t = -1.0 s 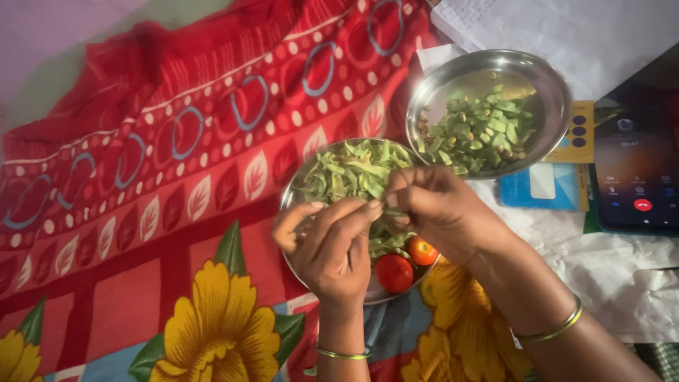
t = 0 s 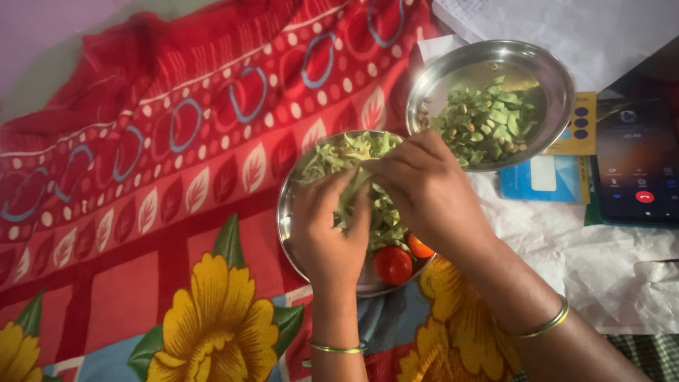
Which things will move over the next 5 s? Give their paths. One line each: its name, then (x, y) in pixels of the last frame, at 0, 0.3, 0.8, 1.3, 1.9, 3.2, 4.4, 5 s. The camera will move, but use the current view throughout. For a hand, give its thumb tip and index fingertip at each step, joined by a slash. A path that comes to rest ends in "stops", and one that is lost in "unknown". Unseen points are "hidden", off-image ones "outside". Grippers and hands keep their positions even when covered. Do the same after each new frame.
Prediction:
flat green bean pod: (360, 178) (364, 182) (372, 187) (380, 193) (330, 180) (386, 177) (346, 185) (355, 192)
left hand: (363, 185)/(353, 168) (360, 188)/(352, 172) (362, 181)/(366, 182) (369, 185)/(376, 179) (323, 194)/(322, 176) (382, 190)/(375, 170) (337, 195)/(324, 184) (363, 187)/(359, 177)
right hand: (386, 185)/(370, 164) (376, 193)/(377, 181) (384, 188)/(393, 185) (394, 169)/(395, 189) (404, 185)/(392, 159) (396, 175)/(394, 173) (411, 174)/(381, 163) (396, 194)/(380, 174)

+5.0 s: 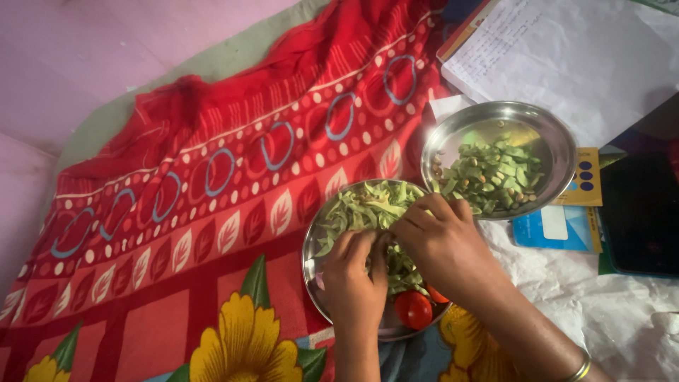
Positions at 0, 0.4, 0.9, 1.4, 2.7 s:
flat green bean pod: (373, 246) (380, 251) (389, 259) (372, 228) hidden
left hand: (380, 240)/(376, 231) (385, 260)/(388, 236) (379, 249)/(390, 249) (363, 234)/(367, 214) (360, 219)/(378, 239)
right hand: (412, 247)/(396, 228) (408, 255)/(399, 232) (401, 251)/(398, 247) (407, 230)/(385, 226) (392, 260)/(378, 248)

